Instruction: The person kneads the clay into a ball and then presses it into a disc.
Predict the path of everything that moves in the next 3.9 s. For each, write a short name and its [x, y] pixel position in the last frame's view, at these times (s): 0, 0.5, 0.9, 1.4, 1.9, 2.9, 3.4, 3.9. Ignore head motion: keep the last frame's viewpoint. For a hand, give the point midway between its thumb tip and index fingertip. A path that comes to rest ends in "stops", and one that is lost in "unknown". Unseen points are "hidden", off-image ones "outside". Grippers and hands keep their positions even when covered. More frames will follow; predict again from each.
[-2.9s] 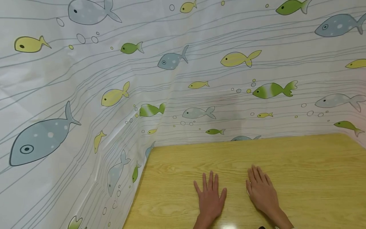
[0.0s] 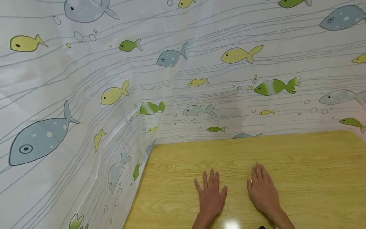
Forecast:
white clay lump: hidden [256, 181] [256, 180] [256, 181] [255, 181] [252, 185] stops

